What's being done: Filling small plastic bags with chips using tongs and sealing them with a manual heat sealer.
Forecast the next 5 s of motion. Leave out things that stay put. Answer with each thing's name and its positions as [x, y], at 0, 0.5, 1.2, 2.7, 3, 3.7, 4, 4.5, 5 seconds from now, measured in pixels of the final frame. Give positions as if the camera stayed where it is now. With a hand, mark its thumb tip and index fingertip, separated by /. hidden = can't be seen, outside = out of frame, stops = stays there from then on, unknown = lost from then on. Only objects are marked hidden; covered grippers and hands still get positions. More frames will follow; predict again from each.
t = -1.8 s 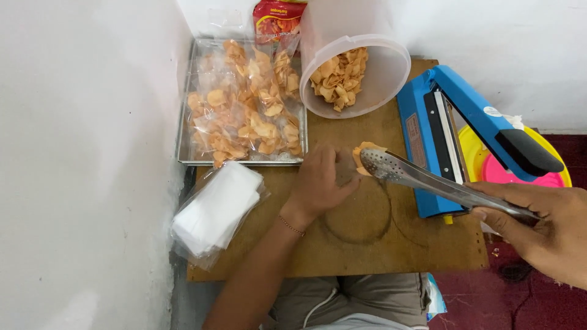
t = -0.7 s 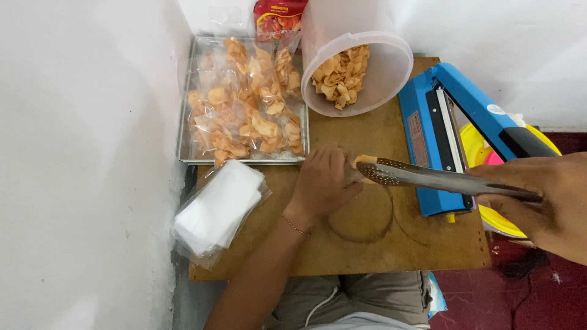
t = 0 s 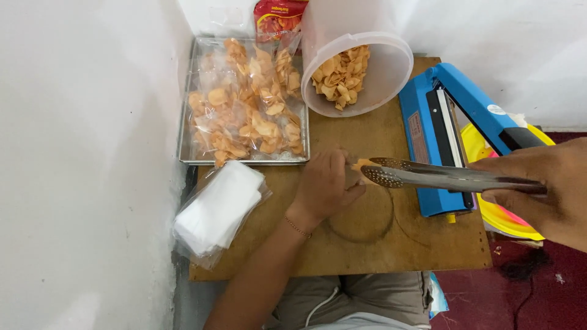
metal tongs: [448, 178] [426, 172] [418, 168] [487, 130] [437, 123] [370, 115] [359, 107] [372, 97] [385, 92]
small clear bag of chips: [353, 175] [354, 179] [352, 178] [313, 165] [311, 161] [301, 153] [304, 155] stops
left hand: [366, 179]/[347, 165] [369, 183]/[352, 163] [363, 178]/[351, 161] [294, 135]/[317, 119] [299, 136]/[309, 122] [305, 149]/[286, 129] [311, 153]/[292, 129] [312, 154]/[295, 128] [309, 154]/[299, 130]
right hand: [489, 191]/[467, 172] [467, 181]/[473, 190] [460, 174]/[451, 183] [538, 163]/[522, 156] [473, 150]/[468, 119] [392, 137]/[385, 115] [390, 125]/[375, 107] [394, 113]/[391, 96] [413, 115]/[404, 96]

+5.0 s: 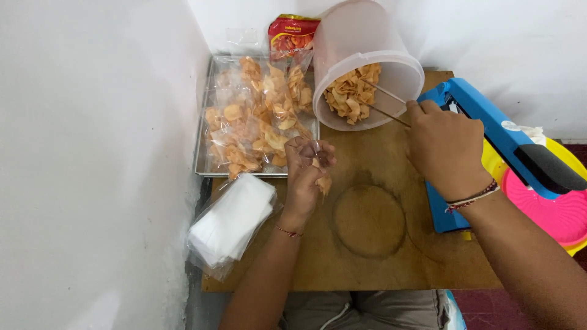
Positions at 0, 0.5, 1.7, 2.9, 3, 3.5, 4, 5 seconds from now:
metal tongs: [396, 109] [378, 105] [432, 153] [453, 208] [454, 209] [455, 207] [470, 201] [478, 164]
small clear bag of chips: [317, 170] [318, 169] [329, 171] [346, 182] [347, 182] [350, 183] [352, 185] [346, 188]
curled chip: hidden hidden hidden [357, 170] [358, 171] [360, 175] [358, 175] [345, 173]
left hand: [320, 171]/[309, 147] [323, 171]/[305, 145] [337, 180]/[329, 155] [358, 180]/[342, 161] [361, 180]/[345, 162] [367, 183]/[352, 163] [364, 183]/[351, 168] [357, 171]/[366, 155]
right hand: [425, 132]/[415, 114] [404, 123]/[394, 107] [468, 174]/[456, 151] [499, 241]/[485, 202] [502, 238]/[482, 203] [500, 236]/[484, 198] [518, 232]/[503, 193] [514, 197]/[519, 156]

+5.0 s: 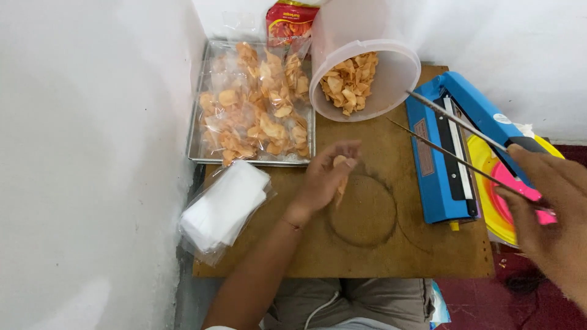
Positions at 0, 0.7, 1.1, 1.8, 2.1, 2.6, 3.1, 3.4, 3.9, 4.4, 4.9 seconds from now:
metal tongs: [472, 154] [365, 112] [360, 106] [366, 111] stops
small clear bag of chips: [341, 177] [336, 168] [334, 163] [342, 166] [344, 162] [352, 175] [355, 174] [360, 159] [364, 161] [365, 165] [362, 175]
left hand: [353, 160]/[362, 145] [332, 142]/[338, 141] [328, 139]/[327, 130] [341, 140]/[340, 137] [344, 153]/[339, 157] [364, 156]/[360, 157] [364, 159]/[356, 161] [353, 148]/[353, 143] [363, 157]/[363, 153] [370, 157]/[370, 152] [367, 157]/[364, 156]
right hand: [505, 188]/[511, 147] [367, 139]/[391, 115] [362, 138]/[394, 105] [356, 175]/[351, 170] [360, 170]/[355, 169] [360, 171]/[358, 165] [362, 169]/[361, 169] [369, 163]/[366, 162] [368, 164]/[369, 158] [368, 166]/[372, 155] [372, 162]/[374, 161]

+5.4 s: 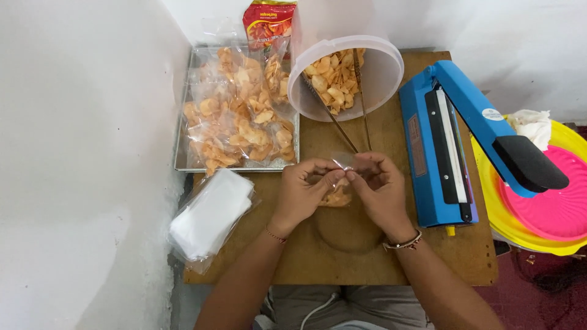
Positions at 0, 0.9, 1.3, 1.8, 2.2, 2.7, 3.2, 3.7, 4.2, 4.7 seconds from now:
small clear bag of chips: [340, 182] [376, 158] [381, 161] [441, 159] [438, 152] [437, 151] stops
blue heat sealer: [453, 143] [453, 143] [453, 143] [453, 143] [452, 143] [449, 143] [443, 144] stops
left hand: [345, 174]/[341, 168] [353, 190]/[364, 155] [358, 191]/[369, 159] [412, 180]/[435, 151] [415, 172]/[436, 140] [416, 172]/[426, 145] [415, 171]/[427, 146] [413, 172]/[425, 148] [410, 176]/[426, 146] [409, 173]/[428, 146]
right hand: [349, 174]/[358, 156] [383, 154]/[401, 146] [445, 243]/[472, 198] [561, 269]/outside [482, 218]/[535, 178] [472, 228]/[509, 198] [458, 236]/[484, 211] [450, 233]/[477, 213] [444, 240]/[475, 215] [437, 229]/[472, 212]

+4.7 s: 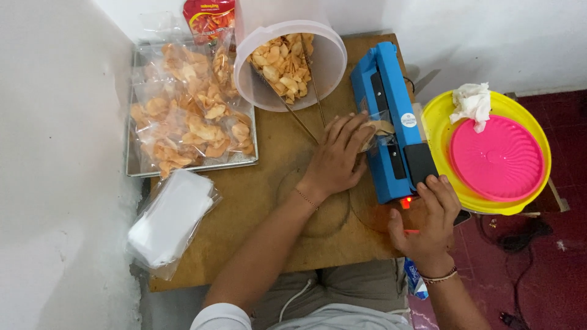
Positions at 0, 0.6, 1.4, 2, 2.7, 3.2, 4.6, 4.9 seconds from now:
small clear bag of chips: [382, 130] [381, 132] [380, 132] [379, 132] [302, 100] [134, 60] [157, 63] [157, 63]
left hand: [363, 154]/[375, 126] [360, 155]/[370, 117] [357, 154]/[364, 116] [358, 150]/[366, 120] [280, 112]/[292, 119] [136, 69]/[129, 63] [188, 238]/[183, 228] [169, 236]/[169, 228]
right hand: [392, 204]/[419, 184] [394, 200]/[418, 185] [400, 198]/[420, 186] [418, 204]/[454, 177] [420, 218]/[452, 194] [412, 217]/[444, 195] [420, 227]/[449, 210] [387, 250]/[406, 235]

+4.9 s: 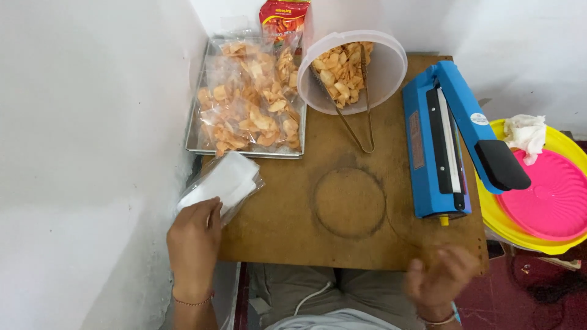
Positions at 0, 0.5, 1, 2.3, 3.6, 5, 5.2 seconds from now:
empty small clear plastic bag: hidden [217, 190] [299, 182] [314, 203] [334, 218] [349, 167] [348, 171]
left hand: [215, 209]/[216, 201] [211, 198]/[210, 197] [298, 195]/[290, 194] [306, 192]/[296, 186] [334, 221]/[331, 203] [319, 153]/[324, 162] [315, 155]/[319, 137]
right hand: [418, 262]/[440, 251] [356, 257]/[360, 241] [312, 227]/[349, 165] [332, 220]/[328, 212] [349, 214]/[340, 204] [382, 168]/[379, 162] [382, 166]/[381, 161]

